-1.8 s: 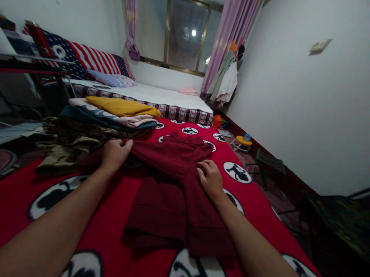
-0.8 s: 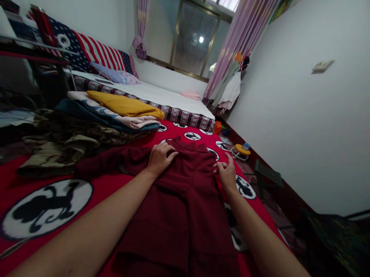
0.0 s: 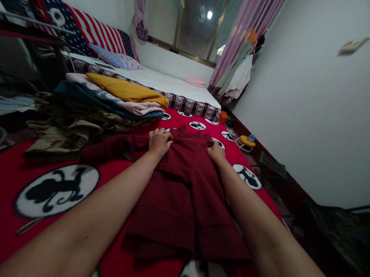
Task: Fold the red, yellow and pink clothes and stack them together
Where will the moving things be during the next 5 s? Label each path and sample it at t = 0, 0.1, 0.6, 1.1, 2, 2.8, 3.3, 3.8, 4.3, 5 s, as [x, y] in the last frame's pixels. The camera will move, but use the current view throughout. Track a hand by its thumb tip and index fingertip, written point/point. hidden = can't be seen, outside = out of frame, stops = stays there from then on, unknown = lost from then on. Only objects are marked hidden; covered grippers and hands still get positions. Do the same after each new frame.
dark red zip-neck sweater: [180, 185] [181, 183] [182, 187] [185, 187] [177, 184] [181, 181] [192, 191] [192, 191] [191, 204] [191, 195]
left hand: [173, 141]/[172, 140] [173, 140]/[174, 139] [190, 171]/[191, 163] [176, 166]/[182, 168] [146, 144]/[145, 139] [139, 88]/[146, 88] [197, 167]/[198, 156] [198, 183]/[198, 179] [208, 181]/[199, 179] [192, 170]/[197, 168]
right hand: [208, 149]/[210, 142] [205, 152]/[210, 142] [205, 249]/[202, 231] [200, 219]/[199, 220] [180, 172]/[182, 160] [220, 157]/[213, 151] [238, 156]/[230, 154] [250, 164]/[256, 162] [187, 143]/[187, 144] [185, 134]/[181, 132]

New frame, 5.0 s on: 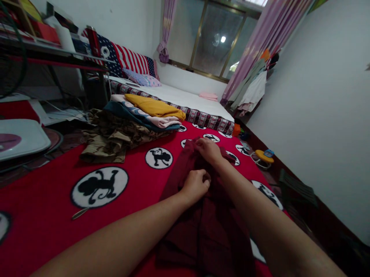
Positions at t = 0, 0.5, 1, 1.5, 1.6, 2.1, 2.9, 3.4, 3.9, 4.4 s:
dark red zip-neck sweater: [205, 208] [206, 206] [206, 202] [207, 201] [208, 201] [206, 200] [202, 202] [205, 201] [203, 204] [204, 200]
left hand: [207, 182]/[212, 181] [209, 181]/[212, 181] [203, 170]/[208, 168] [205, 174]/[204, 157] [205, 174]/[202, 156] [210, 178]/[212, 168] [211, 183]/[215, 172] [212, 183]/[214, 175] [212, 183]/[214, 173] [187, 184]/[197, 173]
right hand: [200, 147]/[197, 144] [206, 142]/[204, 142] [231, 156]/[230, 151] [247, 188]/[253, 191] [258, 187]/[262, 190] [268, 177]/[271, 173] [211, 186]/[207, 178] [234, 168]/[229, 166] [219, 162]/[217, 158] [249, 219]/[241, 198]

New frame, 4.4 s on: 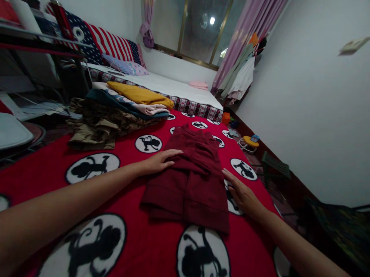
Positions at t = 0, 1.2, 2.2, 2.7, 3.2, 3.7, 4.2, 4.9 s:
dark red zip-neck sweater: [191, 175] [199, 144] [195, 152] [195, 152] [208, 130] [197, 142] [198, 140] [197, 136]
left hand: [175, 163]/[184, 154] [176, 129]/[174, 134] [196, 145]/[195, 140] [186, 136]/[180, 130] [178, 131]/[185, 129] [195, 151]/[197, 140] [188, 151]/[197, 147] [186, 140]/[189, 140]
right hand: [228, 186]/[222, 171] [225, 149]/[220, 148] [203, 149]/[203, 143] [210, 147]/[216, 143] [230, 148]/[229, 142] [212, 147]/[211, 143] [222, 152]/[219, 148] [199, 159]/[202, 158]

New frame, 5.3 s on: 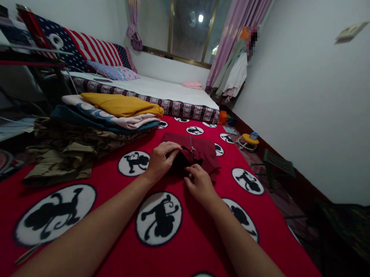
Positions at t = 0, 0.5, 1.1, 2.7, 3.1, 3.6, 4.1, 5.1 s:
dark red zip-neck sweater: [191, 153] [187, 154] [188, 156] [207, 132] [211, 133] [212, 136] stops
yellow long-sleeved top: [122, 105] [122, 105] [122, 105] [122, 105] [122, 105] [122, 105] [122, 105] [217, 83]
left hand: [179, 149]/[183, 150] [179, 156]/[175, 164] [174, 160]/[176, 153] [169, 155]/[168, 146] [169, 157]/[169, 148] [169, 158]/[170, 153] [155, 129]/[156, 129] [208, 91]/[194, 86]
right hand: [188, 177]/[182, 171] [207, 166]/[203, 165] [192, 143]/[194, 132] [202, 137]/[207, 130] [193, 141]/[196, 135] [190, 159]/[196, 151] [193, 168]/[196, 160] [217, 158]/[211, 155]

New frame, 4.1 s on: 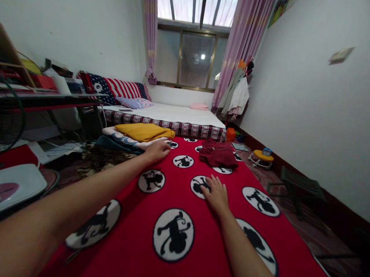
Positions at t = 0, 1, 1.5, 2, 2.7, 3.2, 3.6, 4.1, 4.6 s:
yellow long-sleeved top: [145, 132] [213, 123] [239, 239] [237, 249] [206, 236] [207, 190] [205, 209] [200, 213] [195, 260]
left hand: [169, 151]/[169, 151] [208, 127]/[199, 122] [200, 220]/[201, 190] [184, 257]/[190, 233] [177, 246]/[190, 242] [148, 145]/[155, 146] [169, 209]/[190, 208] [150, 219]/[152, 229] outside
right hand: [203, 186]/[206, 179] [224, 176]/[219, 173] unknown

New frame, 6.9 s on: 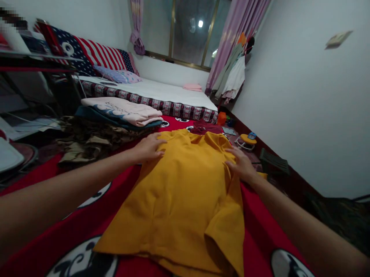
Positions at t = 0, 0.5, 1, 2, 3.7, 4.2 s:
yellow long-sleeved top: [185, 196] [184, 195] [191, 195] [190, 188] [185, 186] [188, 183]
left hand: [163, 151]/[166, 143] [129, 191]/[144, 196] [132, 178]/[143, 173] [147, 166]/[150, 162] [180, 152]/[178, 146] [180, 152]/[178, 144]
right hand: [227, 160]/[225, 150] [229, 221]/[219, 224] unknown

